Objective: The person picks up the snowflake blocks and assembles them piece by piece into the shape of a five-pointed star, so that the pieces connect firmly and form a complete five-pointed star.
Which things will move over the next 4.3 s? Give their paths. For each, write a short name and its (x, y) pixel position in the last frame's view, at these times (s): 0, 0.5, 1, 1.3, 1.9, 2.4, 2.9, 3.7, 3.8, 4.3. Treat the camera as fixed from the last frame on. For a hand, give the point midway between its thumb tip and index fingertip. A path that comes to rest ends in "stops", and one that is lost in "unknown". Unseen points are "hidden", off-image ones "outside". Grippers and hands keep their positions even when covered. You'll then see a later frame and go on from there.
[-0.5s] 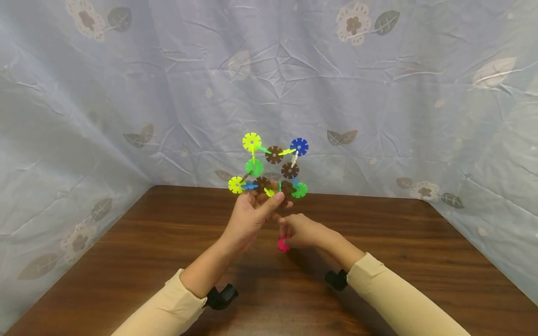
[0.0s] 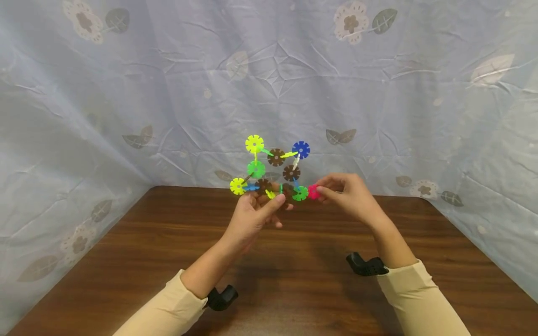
pink snowflake block: (314, 192) (303, 184) (292, 186) (291, 186) (289, 187) stops
left hand: (281, 194) (288, 199) (291, 203) (291, 202) (291, 202) (292, 200) (292, 202) (293, 202) (293, 201) (290, 199)
right hand: (314, 190) (310, 181) (296, 185) stops

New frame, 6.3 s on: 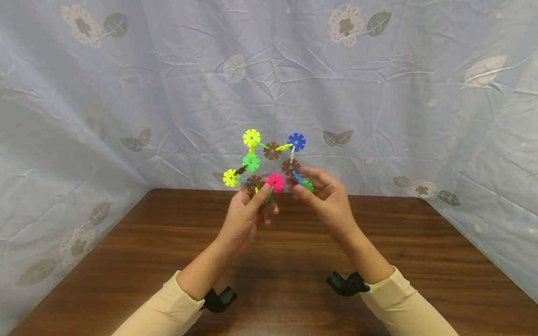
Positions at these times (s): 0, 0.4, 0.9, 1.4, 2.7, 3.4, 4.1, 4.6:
right hand: (294, 180) (288, 187) (286, 189) (286, 190) (283, 190) (283, 192) (286, 193) unknown

